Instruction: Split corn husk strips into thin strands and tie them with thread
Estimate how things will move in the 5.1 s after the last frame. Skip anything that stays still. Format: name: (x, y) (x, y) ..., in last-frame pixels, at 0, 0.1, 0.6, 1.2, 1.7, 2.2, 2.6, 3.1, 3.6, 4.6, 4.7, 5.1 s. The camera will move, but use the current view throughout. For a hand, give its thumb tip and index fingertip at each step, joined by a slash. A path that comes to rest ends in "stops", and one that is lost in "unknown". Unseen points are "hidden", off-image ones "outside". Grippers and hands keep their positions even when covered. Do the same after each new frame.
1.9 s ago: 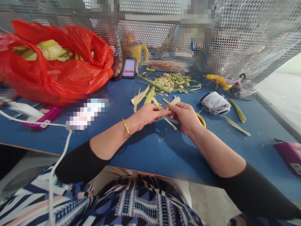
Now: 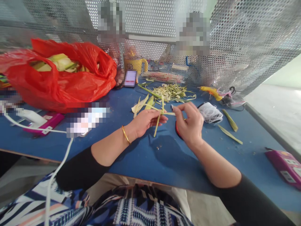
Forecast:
crossed, knotted corn husk strips: (162, 113) (160, 109) (161, 111) (159, 113) (161, 115) (164, 117) (163, 122) (163, 123) (164, 122) (160, 114) (160, 114) (157, 112)
left hand: (164, 111)/(165, 116) (163, 111)/(165, 114) (165, 114)/(165, 113) (168, 112)/(158, 117) (166, 114)/(162, 119) (174, 115)/(162, 123) (171, 124)/(164, 129) (168, 129)/(167, 135) (167, 120)/(168, 126) (163, 117)/(167, 113) (162, 117)/(165, 115) (159, 116)/(163, 114)
right hand: (174, 107)/(173, 115) (162, 114)/(164, 123) (158, 121)/(159, 129) (162, 117)/(162, 124) (161, 122)/(160, 132) (165, 106)/(165, 116) (167, 108)/(167, 115) (161, 117)/(163, 125) (174, 107)/(173, 114) (156, 123)/(160, 130) (156, 124)/(159, 131) (164, 114)/(164, 113)

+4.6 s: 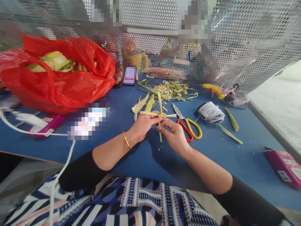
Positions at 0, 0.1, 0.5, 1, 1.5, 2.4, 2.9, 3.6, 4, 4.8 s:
crossed, knotted corn husk strips: (161, 116) (161, 116) (158, 114) (160, 117) (158, 117) (165, 121) (163, 122) (161, 115) (160, 117) (159, 120)
left hand: (164, 119)/(168, 115) (163, 119)/(166, 117) (160, 118)/(164, 117) (168, 119)/(160, 122) (161, 109)/(162, 119) (169, 121)/(162, 128) (166, 124)/(164, 123) (165, 115)/(163, 117) (167, 119)/(164, 120) (160, 120)/(162, 120)
right hand: (157, 126)/(160, 132) (157, 127)/(160, 133) (165, 116)/(165, 115) (161, 124)/(165, 134) (161, 118)/(165, 131) (168, 111)/(169, 117) (167, 111)/(167, 117) (160, 119)/(159, 121) (162, 122)/(164, 129) (161, 122)/(162, 129)

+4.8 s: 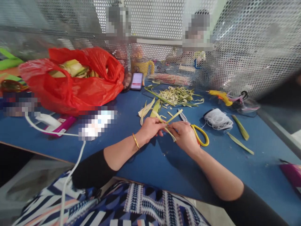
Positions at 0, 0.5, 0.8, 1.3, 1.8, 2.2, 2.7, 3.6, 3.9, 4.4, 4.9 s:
crossed, knotted corn husk strips: (165, 125) (170, 130) (169, 130) (173, 133) (175, 135) (177, 147) (167, 128) (166, 124) (166, 122) (168, 126) (167, 124)
left hand: (166, 126)/(168, 125) (173, 131)/(173, 135) (171, 132)/(172, 136) (159, 107)/(159, 109) (174, 135)/(177, 131) (185, 142)/(183, 150) (169, 126)/(168, 136) (168, 121)/(167, 125) (167, 123)/(167, 125) (171, 126)/(170, 127) (172, 128)/(171, 127)
right hand: (167, 128)/(167, 135) (171, 119)/(173, 125) (174, 118)/(176, 123) (182, 113)/(183, 120) (181, 114)/(183, 121) (175, 121)/(175, 127) (173, 125)/(170, 129) (167, 129)/(166, 132) (161, 133)/(157, 132) (171, 124)/(172, 129) (171, 124)/(172, 130)

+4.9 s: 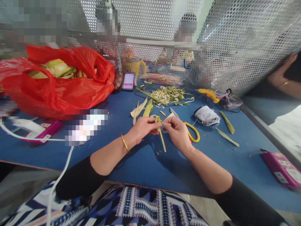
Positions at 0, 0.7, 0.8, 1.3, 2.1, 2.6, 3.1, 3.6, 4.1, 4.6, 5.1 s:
left hand: (165, 126)/(164, 125) (160, 122)/(158, 122) (163, 123)/(160, 123) (164, 124)/(162, 124) (166, 130)/(164, 125) (160, 120)/(155, 120) (163, 124)/(160, 123) (160, 125)/(160, 125) (160, 127)/(161, 127) (159, 126)/(161, 125) (161, 127)/(165, 125)
right hand: (163, 122)/(164, 128) (161, 128)/(153, 129) (162, 127)/(154, 130) (160, 125)/(158, 128) (161, 121)/(168, 129) (159, 127)/(159, 122) (163, 119)/(165, 120) (161, 122)/(167, 121) (162, 124)/(164, 120) (160, 124)/(163, 118) (159, 124)/(162, 123)

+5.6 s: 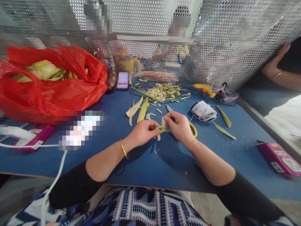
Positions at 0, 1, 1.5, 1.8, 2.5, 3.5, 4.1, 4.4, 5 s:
crossed, knotted corn husk strips: (161, 129) (161, 131) (154, 121) (154, 119) (152, 123) (153, 120) (157, 129) (157, 130) (158, 127)
left hand: (161, 133)/(161, 133) (163, 133)/(159, 139) (158, 121)/(156, 126) (159, 123)/(157, 125) unknown
right hand: (163, 118)/(165, 124) (161, 119)/(161, 124) (158, 123)/(155, 124) (150, 132)/(150, 135) (150, 135)/(150, 139) (155, 119)/(161, 129) (159, 116)/(162, 119) (155, 124)/(157, 129) (166, 113)/(165, 118)

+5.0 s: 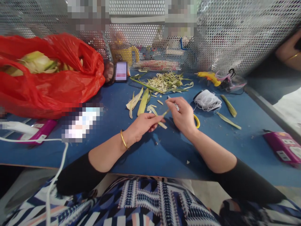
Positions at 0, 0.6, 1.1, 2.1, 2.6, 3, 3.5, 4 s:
crossed, knotted corn husk strips: (159, 119) (154, 108) (155, 109) (158, 110) (160, 118) (161, 125) (161, 124) (159, 119)
left hand: (165, 116)/(164, 123) (161, 111)/(160, 111) (162, 111)/(158, 111) (162, 109)/(161, 115) (168, 117)/(162, 124) (168, 126)/(165, 130) (172, 127)/(155, 133) (167, 112)/(164, 124)
right hand: (167, 103)/(167, 109) (153, 120)/(154, 128) (156, 107)/(163, 116) (159, 112)/(168, 121) (160, 108)/(167, 117) (162, 109)/(160, 108) (160, 112)/(163, 119) (161, 103)/(164, 111)

